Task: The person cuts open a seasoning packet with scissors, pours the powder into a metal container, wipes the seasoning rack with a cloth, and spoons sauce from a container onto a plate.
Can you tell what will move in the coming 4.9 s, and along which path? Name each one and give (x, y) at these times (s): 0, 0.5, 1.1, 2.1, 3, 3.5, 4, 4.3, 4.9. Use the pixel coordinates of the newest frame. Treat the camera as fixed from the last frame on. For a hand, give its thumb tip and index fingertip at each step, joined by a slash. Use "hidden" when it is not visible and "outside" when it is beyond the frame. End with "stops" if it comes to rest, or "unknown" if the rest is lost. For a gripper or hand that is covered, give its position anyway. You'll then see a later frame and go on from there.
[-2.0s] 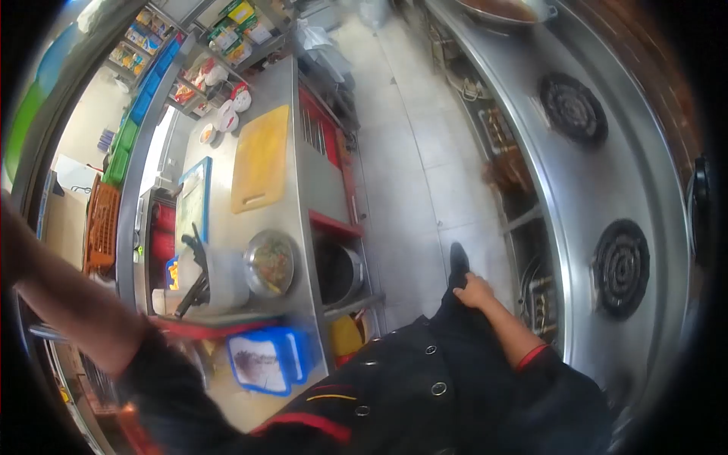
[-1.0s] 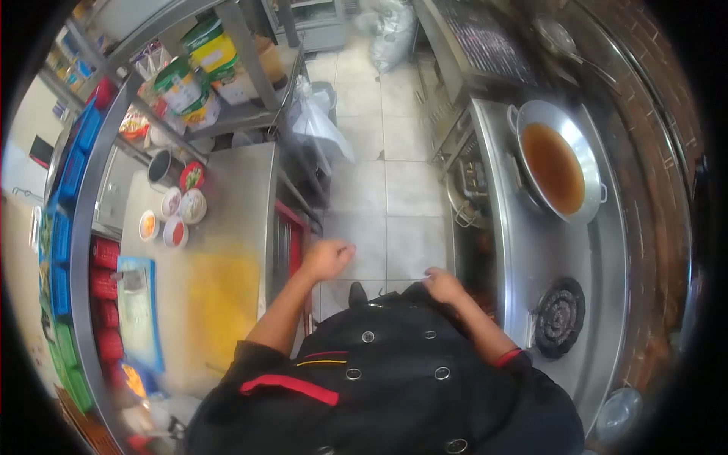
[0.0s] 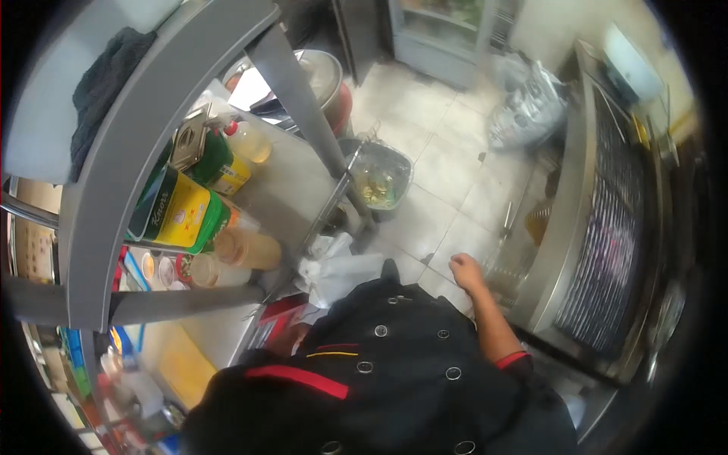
clear seasoning packet with green print: hidden (181, 79) (181, 79) (168, 93) (431, 95) (527, 216) (444, 393) (381, 447) outside
left hand: (321, 326)/(321, 329) (370, 281)/(371, 288) (415, 243)/(420, 249) (441, 136)/(446, 143) (450, 143)/(444, 152) (551, 253)/(545, 255) (453, 396)/(456, 393) (397, 441)/(400, 439) outside
right hand: (452, 262)/(454, 258) (455, 174)/(454, 175) (328, 64)/(326, 68) (163, 89)/(160, 92) (421, 98)/(412, 114) (494, 196)/(487, 225) (382, 370)/(380, 370) (360, 437)/(354, 440) outside

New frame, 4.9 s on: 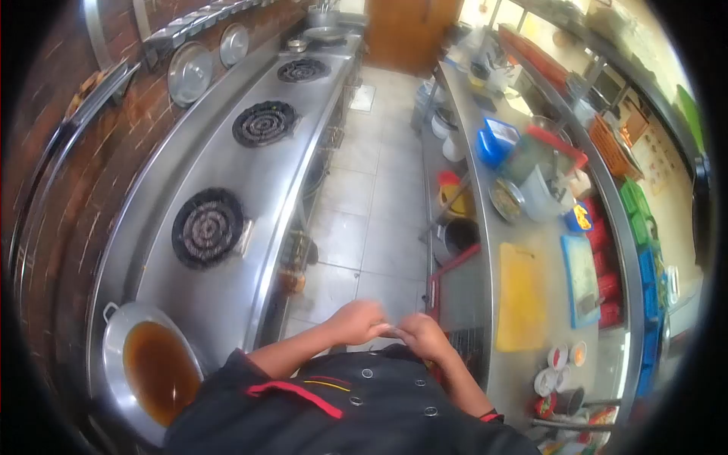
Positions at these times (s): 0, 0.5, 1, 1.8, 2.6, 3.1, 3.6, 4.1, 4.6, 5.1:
clear seasoning packet with green print: (392, 332) (424, 174) (381, 97) (362, 51) (327, 84) stops
metal container of orange powder with a spoon: hidden (197, 22) (197, 22) (197, 22) (197, 22) (197, 22) (197, 22) (198, 17) outside (222, 5)
left hand: (381, 327)/(378, 321) (369, 163)/(364, 163) (315, 93)/(303, 85) outside (232, 2)/(223, 5) outside/(223, 2) (225, 3)/(218, 4) outside/(216, 1) outside outside
right hand: (399, 333)/(402, 332) (427, 178)/(431, 182) (392, 96)/(394, 98) (367, 48)/(367, 50) (338, 74)/(339, 77) (329, 66)/(329, 69) (331, 65)/(330, 69) (314, 40)/(313, 44) outside outside

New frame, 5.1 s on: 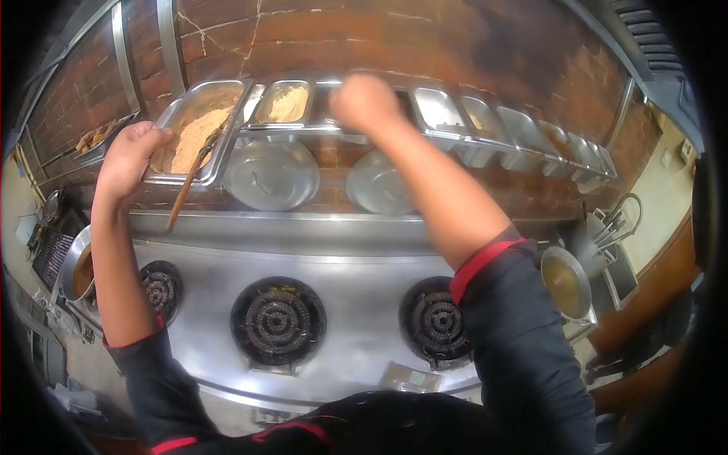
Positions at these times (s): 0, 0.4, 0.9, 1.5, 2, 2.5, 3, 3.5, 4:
clear seasoning packet with green print: (409, 380) (409, 380) (409, 380) (409, 380) (409, 380) (409, 400) (414, 387) (390, 373) (434, 397)
metal container of brown powder: (392, 111) (359, 98) (490, 171) (493, 330) (488, 347) (447, 359) (479, 394) outside hidden
metal container of orange powder with a spoon: (199, 131) (263, 81) (350, 84) (344, 100) (344, 100) hidden hidden hidden hidden
left hand: (166, 131)/(163, 145) (231, 76)/(229, 88) (328, 71)/(322, 84) (305, 96)/(284, 93) (334, 74)/(312, 65) (430, 389)/(439, 376) (423, 380)/(429, 371) (428, 400)/(437, 391) (475, 434)/(470, 430)
right hand: (347, 101)/(352, 103) (383, 101)/(383, 103) (529, 179)/(526, 166) (518, 342)/(525, 330) (496, 360)/(500, 356) (463, 369)/(468, 367) (482, 406)/(483, 409) outside unknown

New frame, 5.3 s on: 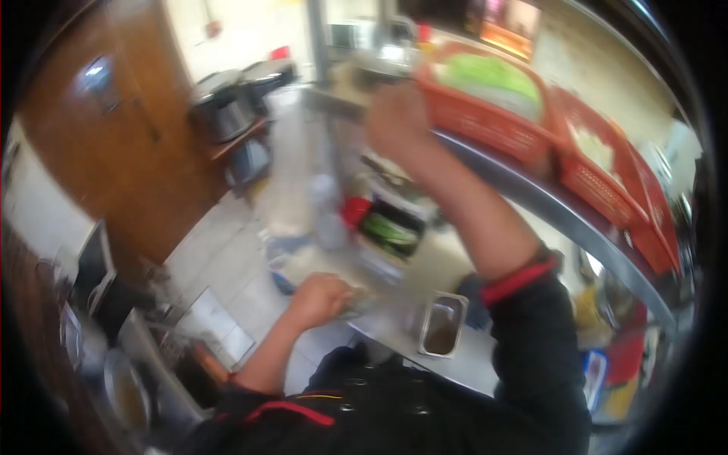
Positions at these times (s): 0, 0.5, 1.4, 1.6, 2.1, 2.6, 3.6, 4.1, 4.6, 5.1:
clear seasoning packet with green print: (357, 300) (344, 268) (329, 262) (328, 266) (327, 270) (330, 266) (323, 263) (325, 263) (327, 263) (322, 258)
black-handled scissors: hidden (383, 113) (364, 298) (353, 286) (348, 283) (350, 278) (341, 270) (340, 266) (346, 262) (366, 171)
left hand: (349, 296)/(345, 294) (329, 278)/(331, 276) (337, 252)/(339, 250) (332, 255)/(334, 253) (332, 260)/(334, 256) (338, 255)/(340, 252) (335, 258)/(338, 255) (343, 258)/(345, 255) (344, 225)/(342, 226) (336, 224)/(335, 227)
right hand: (376, 116)/(380, 112) (380, 130)/(382, 119) (354, 306)/(374, 284) (348, 300)/(363, 277) (337, 295)/(355, 273) (339, 291)/(354, 272) (329, 278)/(340, 265) (328, 270)/(340, 264) (335, 268)/(345, 262) (357, 180)/(379, 176)

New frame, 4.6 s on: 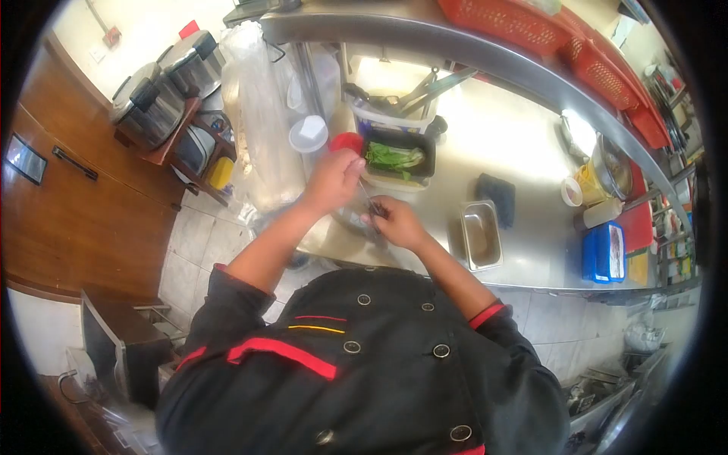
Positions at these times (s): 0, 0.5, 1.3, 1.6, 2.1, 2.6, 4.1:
clear seasoning packet with green print: (358, 216) (350, 214) (326, 248) (298, 243) (329, 227) (432, 223) (523, 238)
black-handled scissors: (373, 207) (420, 86) outside hidden hidden hidden hidden
left hand: (363, 166)/(359, 168) (354, 168)/(351, 173) (325, 196)/(320, 197) (288, 183)/(284, 185) (275, 153)/(280, 153) (246, 227)/(248, 231) (434, 276)/(427, 274)
right hand: (365, 218)/(370, 208) (415, 98)/(437, 89) outside (313, 40)/(331, 45) (339, 202)/(310, 228) (437, 209)/(410, 217) (534, 250)/(539, 241)

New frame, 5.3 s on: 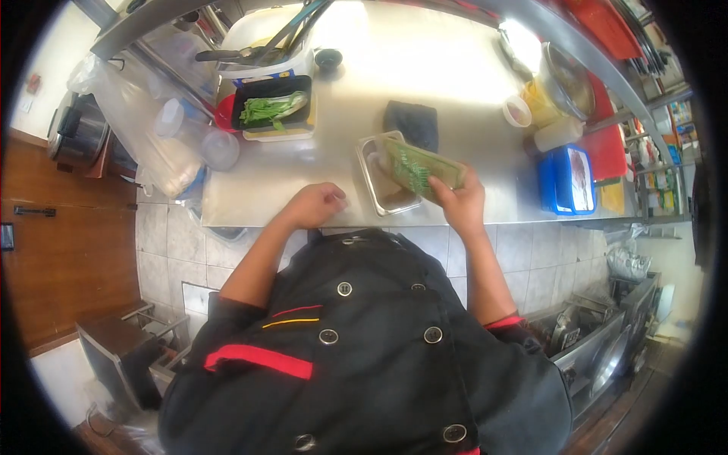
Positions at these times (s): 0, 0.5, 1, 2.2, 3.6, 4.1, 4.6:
left hand: (341, 205)/(339, 198) (354, 217)/(351, 209) (345, 218)/(343, 213) (342, 217)/(339, 214) (340, 214)/(337, 210) stops

